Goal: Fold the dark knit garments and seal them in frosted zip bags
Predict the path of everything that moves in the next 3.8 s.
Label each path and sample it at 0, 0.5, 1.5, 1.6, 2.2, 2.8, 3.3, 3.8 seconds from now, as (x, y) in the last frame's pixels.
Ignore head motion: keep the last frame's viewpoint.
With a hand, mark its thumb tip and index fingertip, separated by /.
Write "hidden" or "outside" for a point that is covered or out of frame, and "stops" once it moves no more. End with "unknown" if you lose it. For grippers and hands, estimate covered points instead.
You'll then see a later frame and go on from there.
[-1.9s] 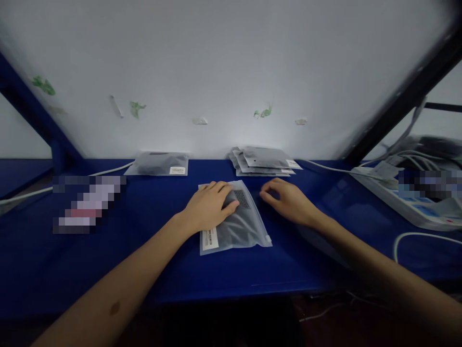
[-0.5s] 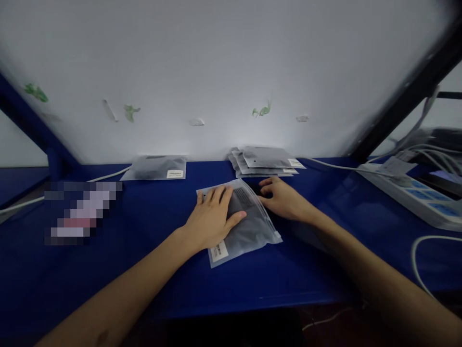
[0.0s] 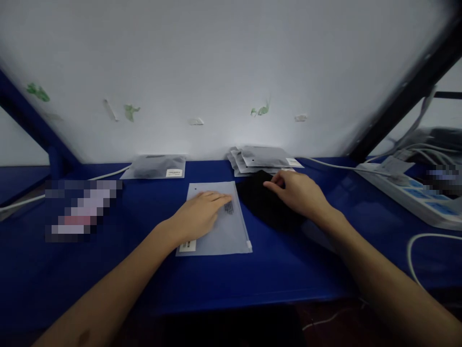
frosted zip bag with white label: (214, 219) (167, 219) (140, 219) stops
black knit garment: (270, 200) (255, 205) (262, 200) (262, 200) (261, 199) (247, 201) (241, 200) (241, 201)
left hand: (213, 210)/(231, 198) (207, 190)/(204, 189) (225, 198)/(221, 206) (227, 201)/(224, 209) (238, 219)/(244, 208) (202, 190)/(192, 199) (209, 196)/(205, 196) (208, 196)/(204, 197)
right hand: (266, 185)/(272, 185) (239, 208)/(251, 212) (242, 204)/(245, 196) (248, 201)/(245, 189) (249, 195)/(245, 192) (302, 188)/(306, 187) (266, 186)/(266, 187) (272, 186)/(271, 185)

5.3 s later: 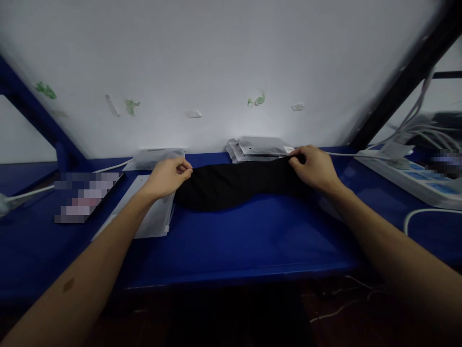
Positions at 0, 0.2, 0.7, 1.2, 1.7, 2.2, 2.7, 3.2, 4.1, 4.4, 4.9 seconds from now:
black knit garment: (242, 182) (240, 181) (249, 210) (248, 215) (247, 214) (248, 213) (249, 216) (255, 218) (247, 223) stops
left hand: (190, 172)/(192, 173) (190, 169)/(192, 170) (178, 241)/(183, 238) (177, 250)/(183, 249) (180, 249)/(183, 248) (177, 249)/(181, 250) (175, 238)/(175, 246) (220, 202)/(221, 200) (215, 181)/(217, 183) (216, 183)/(217, 178) (216, 184)/(216, 176)
right hand: (292, 159)/(286, 157) (294, 156)/(289, 154) (343, 221)/(333, 216) (339, 239)/(324, 233) (337, 236)/(327, 230) (338, 238)/(327, 231) (345, 236)/(339, 221) (292, 196)/(284, 194) (270, 172)/(268, 175) (274, 172)/(271, 174) (275, 172)/(272, 175)

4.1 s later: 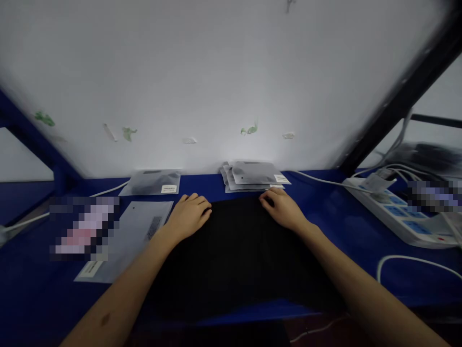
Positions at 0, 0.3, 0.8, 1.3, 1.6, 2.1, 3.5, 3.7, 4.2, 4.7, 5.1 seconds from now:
left hand: (210, 211)/(212, 210) (212, 212)/(212, 204) (212, 213)/(212, 202) (212, 213)/(210, 202) (211, 213)/(211, 203) (210, 212)/(209, 211) (205, 205)/(206, 207) (208, 205)/(208, 210) (208, 216)/(205, 217) (209, 213)/(206, 214) (209, 218)/(206, 212)
right hand: (263, 200)/(261, 202) (267, 200)/(264, 201) (268, 200)/(265, 202) (268, 201)/(265, 202) (268, 201)/(265, 202) (268, 200)/(265, 202) (282, 194)/(278, 198) (279, 193)/(278, 202) (271, 210)/(272, 212) (271, 207)/(270, 207) (277, 205)/(276, 203)

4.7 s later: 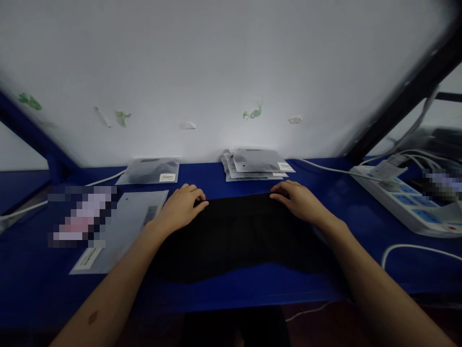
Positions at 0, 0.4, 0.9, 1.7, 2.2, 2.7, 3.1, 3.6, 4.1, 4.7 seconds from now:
black knit garment: (239, 233) (239, 232) (229, 232) (235, 219) (231, 213) stops
left hand: (208, 202)/(205, 203) (208, 206)/(205, 201) (168, 287)/(174, 271) (164, 212)/(166, 210) (178, 205)/(179, 205) (179, 205)/(179, 205) (178, 205)/(179, 205) (178, 205)/(179, 205) (179, 206)/(180, 206) (248, 248)/(248, 236)
right hand: (272, 195)/(271, 195) (278, 194)/(277, 191) (316, 276)/(305, 267) (305, 203)/(302, 207) (279, 197)/(275, 194) (281, 198)/(280, 199) stops

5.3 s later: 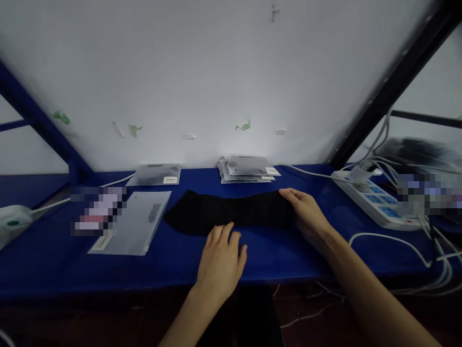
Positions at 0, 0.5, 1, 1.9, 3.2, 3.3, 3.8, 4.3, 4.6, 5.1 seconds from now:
frosted zip bag with white label: (134, 222) (134, 222) (134, 222) (134, 222) (196, 196) (196, 196) (191, 196) (192, 194) (192, 192) (198, 191)
black knit garment: (230, 211) (213, 213) (209, 218) (249, 224) (249, 244) (249, 245) (211, 225) (211, 230) (213, 220) (211, 210)
left hand: (243, 245)/(241, 238) (241, 248)/(245, 249) (237, 247)/(242, 252) (197, 228)/(200, 228) (197, 208)/(197, 210) (198, 209)/(197, 210) (192, 210)/(199, 207) (193, 200)/(192, 204) (197, 205)/(198, 206) (191, 215)/(192, 217)
right hand: (278, 190)/(276, 195) (223, 175)/(221, 173) (202, 205)/(196, 197) (242, 201)/(240, 195) (238, 215)/(230, 209) (237, 218)/(230, 215) (205, 202)/(200, 198) (198, 221)/(193, 223) (203, 208)/(201, 212) (207, 199)/(206, 201)

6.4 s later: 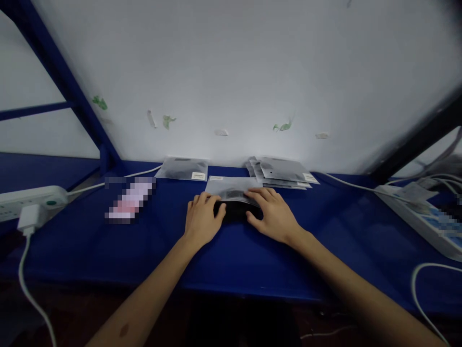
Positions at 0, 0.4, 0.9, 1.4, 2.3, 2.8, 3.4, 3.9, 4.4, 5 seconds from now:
frosted zip bag with white label: (234, 192) (234, 193) (231, 198) (240, 197) (238, 195) (228, 203) (225, 216) (219, 229) (194, 179) (183, 164)
black knit garment: (234, 202) (235, 198) (234, 200) (243, 197) (240, 195) (230, 203) (225, 216) (219, 228) (193, 179) (183, 164)
left hand: (223, 206)/(221, 200) (223, 211)/(219, 196) (218, 210)/(222, 203) (230, 219)/(236, 214) (226, 207)/(231, 210) (240, 223)/(237, 220) (242, 224)/(241, 206) (210, 198)/(209, 192) (174, 158)/(170, 164) (163, 152)/(155, 159)
right hand: (249, 212)/(245, 195) (256, 208)/(253, 196) (262, 206)/(258, 202) (273, 201)/(268, 194) (250, 211)/(249, 211) (270, 197)/(265, 193) (274, 193)/(270, 192) (273, 194)/(269, 195) (270, 196)/(266, 197) (270, 197)/(265, 198)

